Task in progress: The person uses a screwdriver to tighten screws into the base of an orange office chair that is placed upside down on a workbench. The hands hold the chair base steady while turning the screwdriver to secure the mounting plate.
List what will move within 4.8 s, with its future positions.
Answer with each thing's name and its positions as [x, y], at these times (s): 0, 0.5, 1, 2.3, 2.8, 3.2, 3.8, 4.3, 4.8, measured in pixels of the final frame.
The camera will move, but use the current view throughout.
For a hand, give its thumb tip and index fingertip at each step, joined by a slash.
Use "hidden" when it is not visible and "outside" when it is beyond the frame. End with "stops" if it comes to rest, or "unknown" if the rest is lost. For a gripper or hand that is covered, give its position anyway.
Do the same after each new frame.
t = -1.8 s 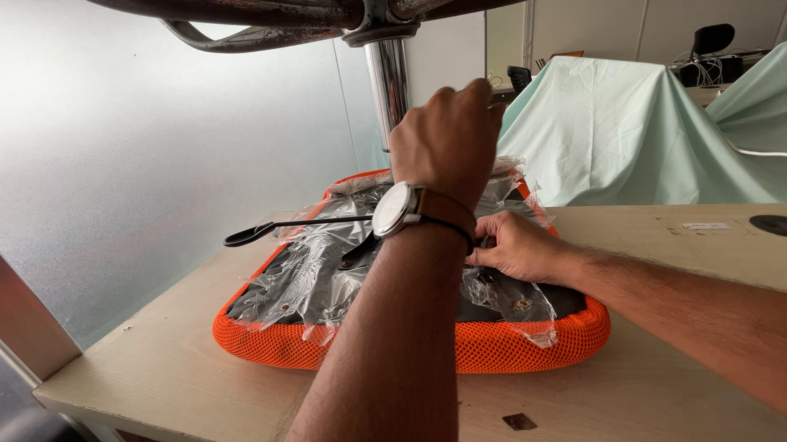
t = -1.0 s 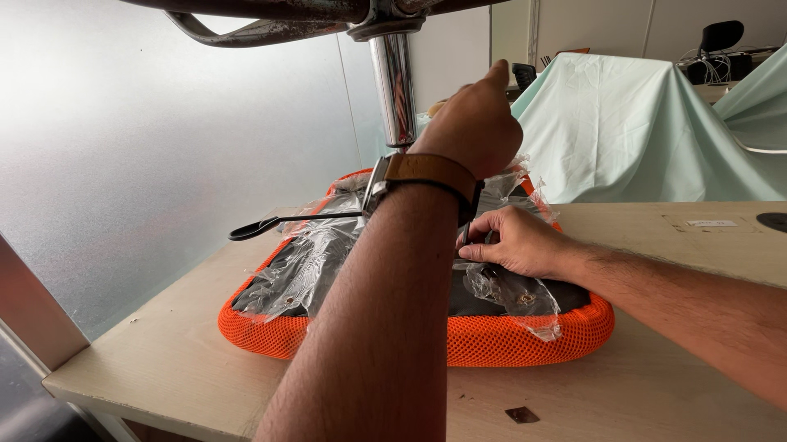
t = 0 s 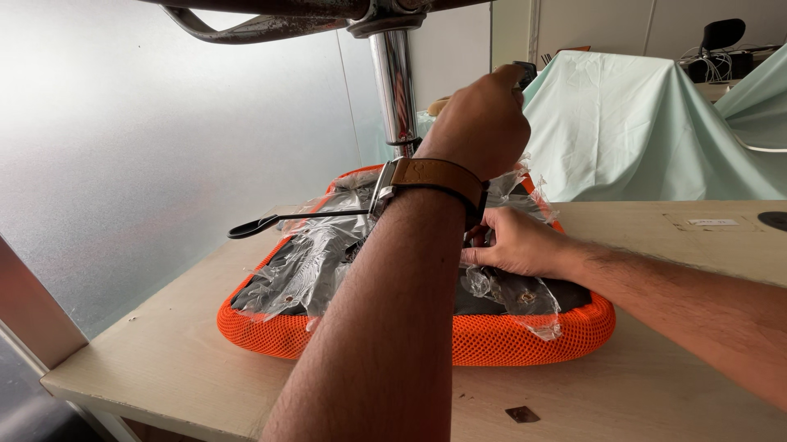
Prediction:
left hand: [521, 94]/[525, 72] [526, 93]/[528, 61] [533, 95]/[531, 68] [526, 106]/[489, 93] [516, 101]/[491, 98] [506, 103]/[490, 85] [513, 101]/[477, 93] [539, 97]/[499, 92] [505, 98]/[490, 72]

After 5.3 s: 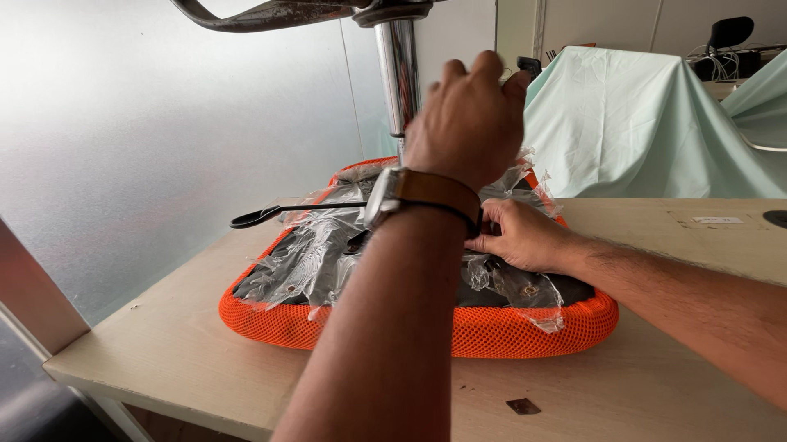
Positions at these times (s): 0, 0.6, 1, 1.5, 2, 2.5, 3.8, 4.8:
left hand: [518, 76]/[496, 68] [514, 75]/[494, 69] [519, 84]/[488, 87] [525, 91]/[481, 89] [529, 89]/[490, 85] [520, 95]/[501, 96] [525, 73]/[530, 60] [530, 81]/[500, 78]

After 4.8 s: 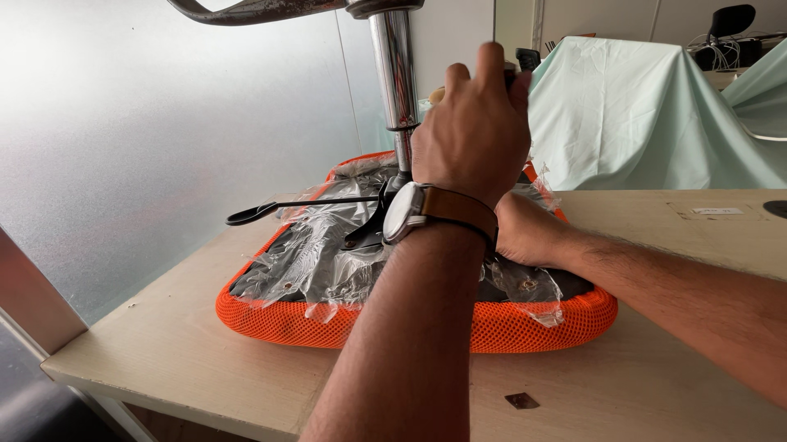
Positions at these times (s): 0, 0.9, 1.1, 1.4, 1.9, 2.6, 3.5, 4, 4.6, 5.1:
black and red screwdriver: [509, 81] [504, 77] [512, 82] [500, 77] [502, 78] [504, 79] [474, 132] [460, 158] [484, 158] [509, 72]
left hand: [524, 71]/[493, 68] [507, 77]/[486, 67] [520, 88]/[501, 35] [511, 101]/[497, 59] [488, 75]/[470, 63] [529, 85]/[483, 90] [497, 80]/[495, 18] [473, 73]/[460, 3] [524, 71]/[518, 43] [516, 83]/[504, 36]

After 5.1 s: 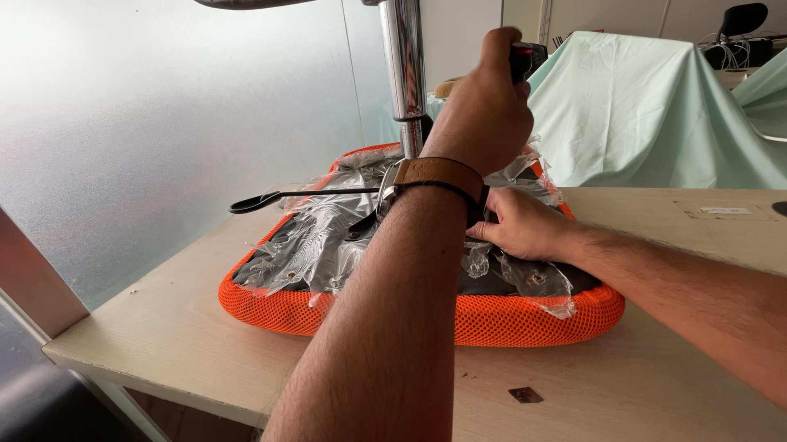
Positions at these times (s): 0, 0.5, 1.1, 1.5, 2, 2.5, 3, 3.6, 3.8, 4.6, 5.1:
black and red screwdriver: [520, 66] [486, 160] [511, 66] [531, 58] [531, 58] [482, 66] [453, 165] [500, 160] [508, 177] [512, 163] [546, 158]
small metal screw: hidden hidden hidden hidden hidden hidden [495, 239] [538, 237] [528, 236] [531, 260] [539, 263]
left hand: [527, 77]/[517, 30] [543, 49]/[535, 19] [536, 70]/[511, 50] [547, 57]/[519, 49] [554, 48]/[534, 46] [527, 55]/[475, 60] [482, 48]/[430, 61] [538, 46]/[485, 53] [560, 66]/[504, 61] [565, 30]/[503, 20] [630, 35]/[568, 19]
right hand: [463, 232]/[467, 220] [462, 233]/[466, 223] [462, 232]/[466, 222] [468, 236]/[480, 224] [467, 236]/[479, 226] [465, 228]/[462, 221] [499, 247]/[500, 241] [550, 220]/[540, 219] [544, 236]/[531, 231] [534, 270]/[519, 262] [527, 280]/[527, 278]

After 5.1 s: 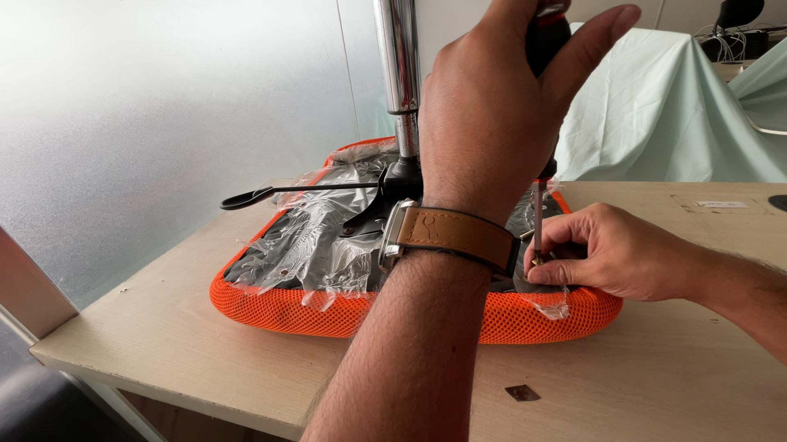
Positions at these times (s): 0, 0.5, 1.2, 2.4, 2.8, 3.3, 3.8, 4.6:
black and red screwdriver: [546, 153] [549, 149] [547, 148] [515, 157] [517, 158] [519, 156] [531, 146] [537, 144]
small metal screw: [539, 260] [544, 261] [543, 261] [537, 244] [532, 263] [536, 265] [534, 262] [526, 261]
left hand: [631, 25]/[567, 10] [616, 22]/[561, 19] [609, 19]/[555, 26] [533, 90]/[501, 24] [547, 84]/[519, 23] [550, 93]/[519, 21] [560, 42]/[543, 26] [567, 37]/[547, 29]
right hand: [527, 278]/[527, 276] [533, 284]/[528, 278] [531, 281]/[529, 282] [544, 245]/[522, 229] [534, 263]/[524, 254] [540, 266]/[528, 257] [546, 269]/[535, 252] [533, 262]/[523, 248]

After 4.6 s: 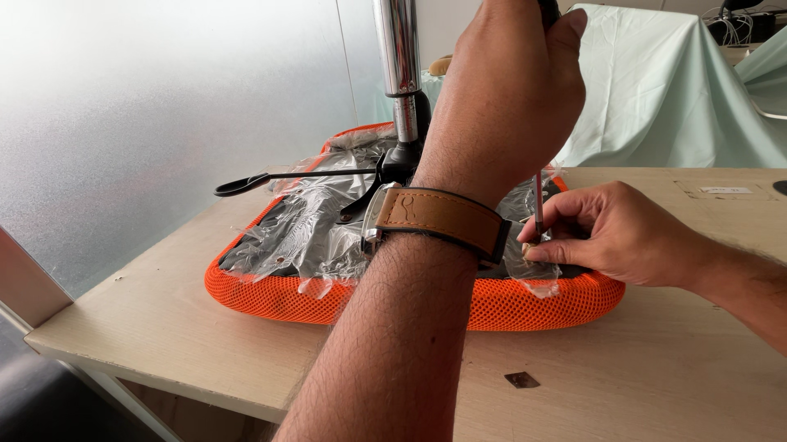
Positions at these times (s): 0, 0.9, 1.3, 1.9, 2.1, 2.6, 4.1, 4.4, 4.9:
black and red screwdriver: [541, 129] [541, 130] [546, 130] [549, 127] [547, 176] [546, 167] [552, 141] [553, 146] [568, 148]
left hand: [575, 14]/[554, 6] [574, 48]/[544, 0] [579, 17]/outside outside [593, 10]/outside [600, 18]/outside outside [590, 19]/[590, 12] outside
right hand: [535, 252]/[525, 238] [528, 264]/[518, 251] [528, 261]/[521, 252] [523, 265]/[515, 258] [526, 266]/[515, 258] [523, 264]/[514, 260] [523, 270]/[523, 266] [524, 272]/[528, 266] [523, 268]/[521, 264]

